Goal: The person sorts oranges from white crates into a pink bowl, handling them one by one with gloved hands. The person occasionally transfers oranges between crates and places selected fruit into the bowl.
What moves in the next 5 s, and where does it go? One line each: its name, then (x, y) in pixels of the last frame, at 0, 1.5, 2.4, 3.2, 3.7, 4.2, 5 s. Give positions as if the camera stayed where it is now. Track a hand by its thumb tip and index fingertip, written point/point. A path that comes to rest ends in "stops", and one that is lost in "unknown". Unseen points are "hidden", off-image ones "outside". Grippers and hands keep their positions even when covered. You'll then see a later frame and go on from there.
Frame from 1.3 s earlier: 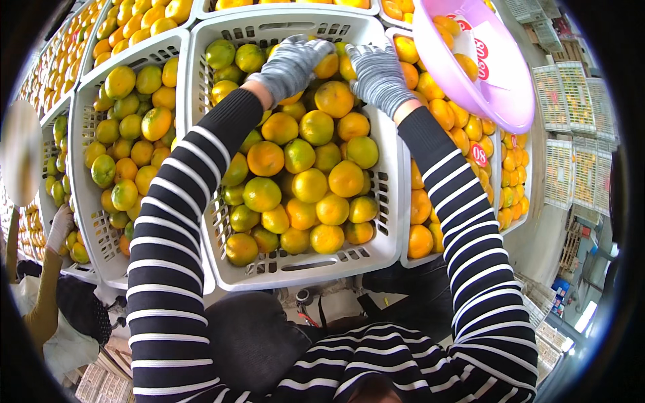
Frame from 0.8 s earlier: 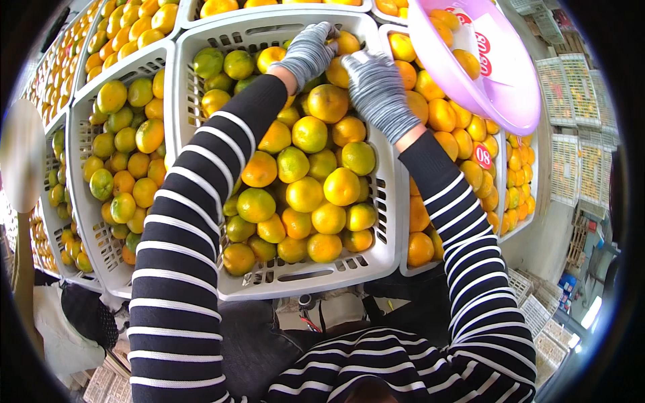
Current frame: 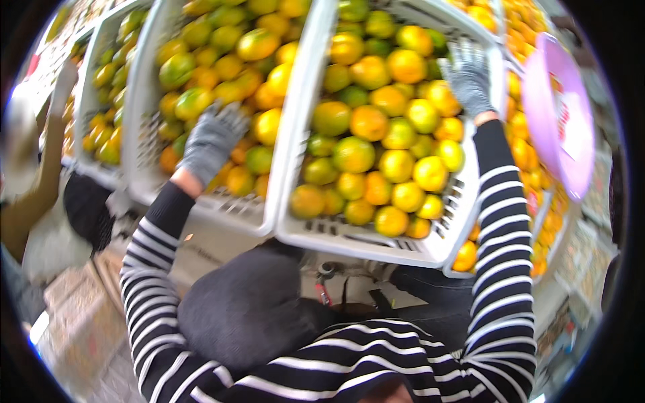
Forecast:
green citrus fruit: (260, 159) (260, 159) (260, 159) (438, 76) (430, 78) (422, 72) (425, 79)
left hand: (231, 138)/(240, 121) (394, 14)/outside (258, 143)/(255, 122) (443, 81)/(431, 59) (402, 84)/(422, 56) (409, 66)/(415, 52) (387, 35)/(384, 32)
right hand: (442, 64)/(453, 41) (436, 57)/(442, 35) (445, 99)/(444, 84) (440, 101)/(454, 72) (431, 74)/(442, 63) (429, 78)/(434, 71) (436, 49)/(442, 35)

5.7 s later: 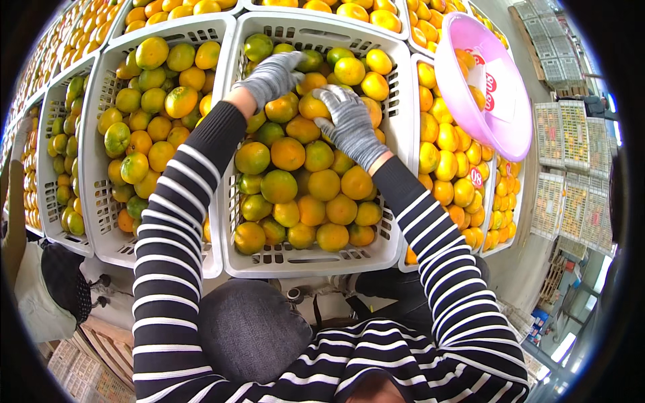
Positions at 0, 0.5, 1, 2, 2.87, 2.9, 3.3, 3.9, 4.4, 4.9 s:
orange citrus fruit: (311, 84) (315, 81) (273, 23) (318, 63) hidden hidden hidden hidden hidden hidden
green citrus fruit with an orange patch: (136, 207) (136, 207) (136, 207) (136, 207) (136, 207) (136, 207) (135, 210) (168, 141) (311, 49) (323, 48)
left hand: (304, 79)/(307, 64) (326, 84)/(312, 70) (258, 20)/(275, 22) (319, 58)/(302, 47) (331, 60)/(319, 58) (331, 65)/(319, 61) (132, 196)/(125, 183) (153, 147)/(161, 126) (308, 56)/(303, 36) (306, 59)/(304, 55)
right hand: (318, 121)/(316, 93) (320, 119)/(323, 90) (316, 93)/(323, 71) (330, 88)/(329, 69) (336, 87)/(333, 48) (337, 88)/(332, 50) (336, 86)/(333, 50) (328, 86)/(332, 54) (324, 85)/(329, 51) (316, 49)/(333, 35)

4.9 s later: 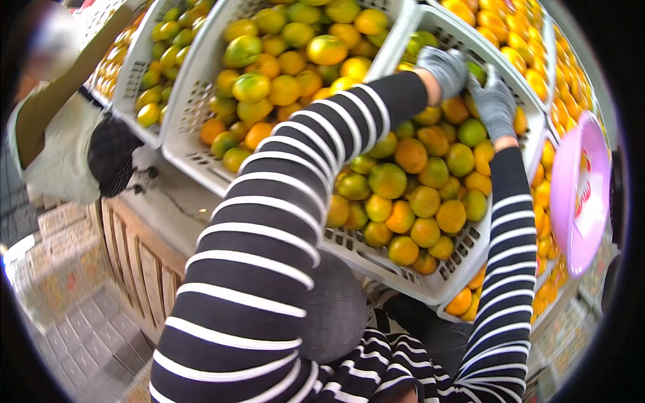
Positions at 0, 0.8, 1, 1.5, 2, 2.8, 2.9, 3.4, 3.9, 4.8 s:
dark green citrus fruit: (224, 144) (224, 141) (224, 140) (440, 77) stops
large orange citrus fruit: hidden hidden hidden hidden hidden hidden hidden (339, 105) (390, 111) (391, 112)
left hand: (457, 75)/(455, 70) (230, 144)/(213, 134) (222, 136)/(210, 124) (439, 74)/(423, 50) (402, 81)/(405, 80) (256, 158)/(243, 127) (257, 148)/(244, 124) (330, 130)/(340, 79) (278, 86)/(281, 67) (301, 134)/(304, 105)
right hand: (469, 72)/(486, 66) (465, 67)/(484, 63) (477, 74)/(487, 64) (470, 94)/(469, 79) (450, 73)/(442, 77) (489, 158)/(493, 140) (492, 164)/(496, 147) (411, 128)/(411, 111) (390, 122)/(398, 98) (434, 194)/(437, 174)

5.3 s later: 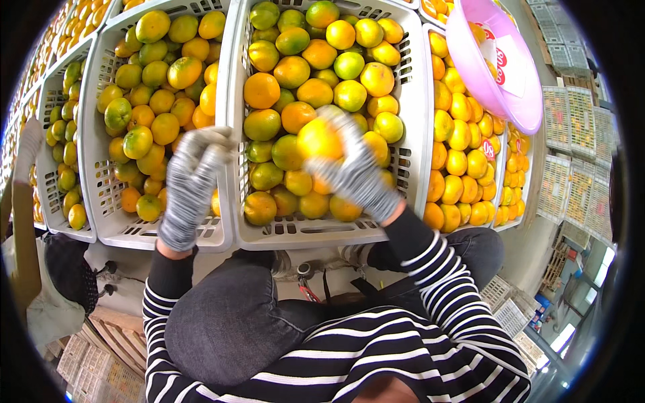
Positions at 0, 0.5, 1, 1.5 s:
bright orange citrus fruit: (319, 142) (373, 165) (294, 207) (297, 210)
left hand: (222, 153)/(226, 142) (185, 171)/(194, 163) (141, 173)/(147, 165) (227, 173)/(212, 163)
right hand: (310, 163)/(325, 116) (359, 178)/(375, 139) (293, 218)/(292, 188) (327, 207)/(325, 184)

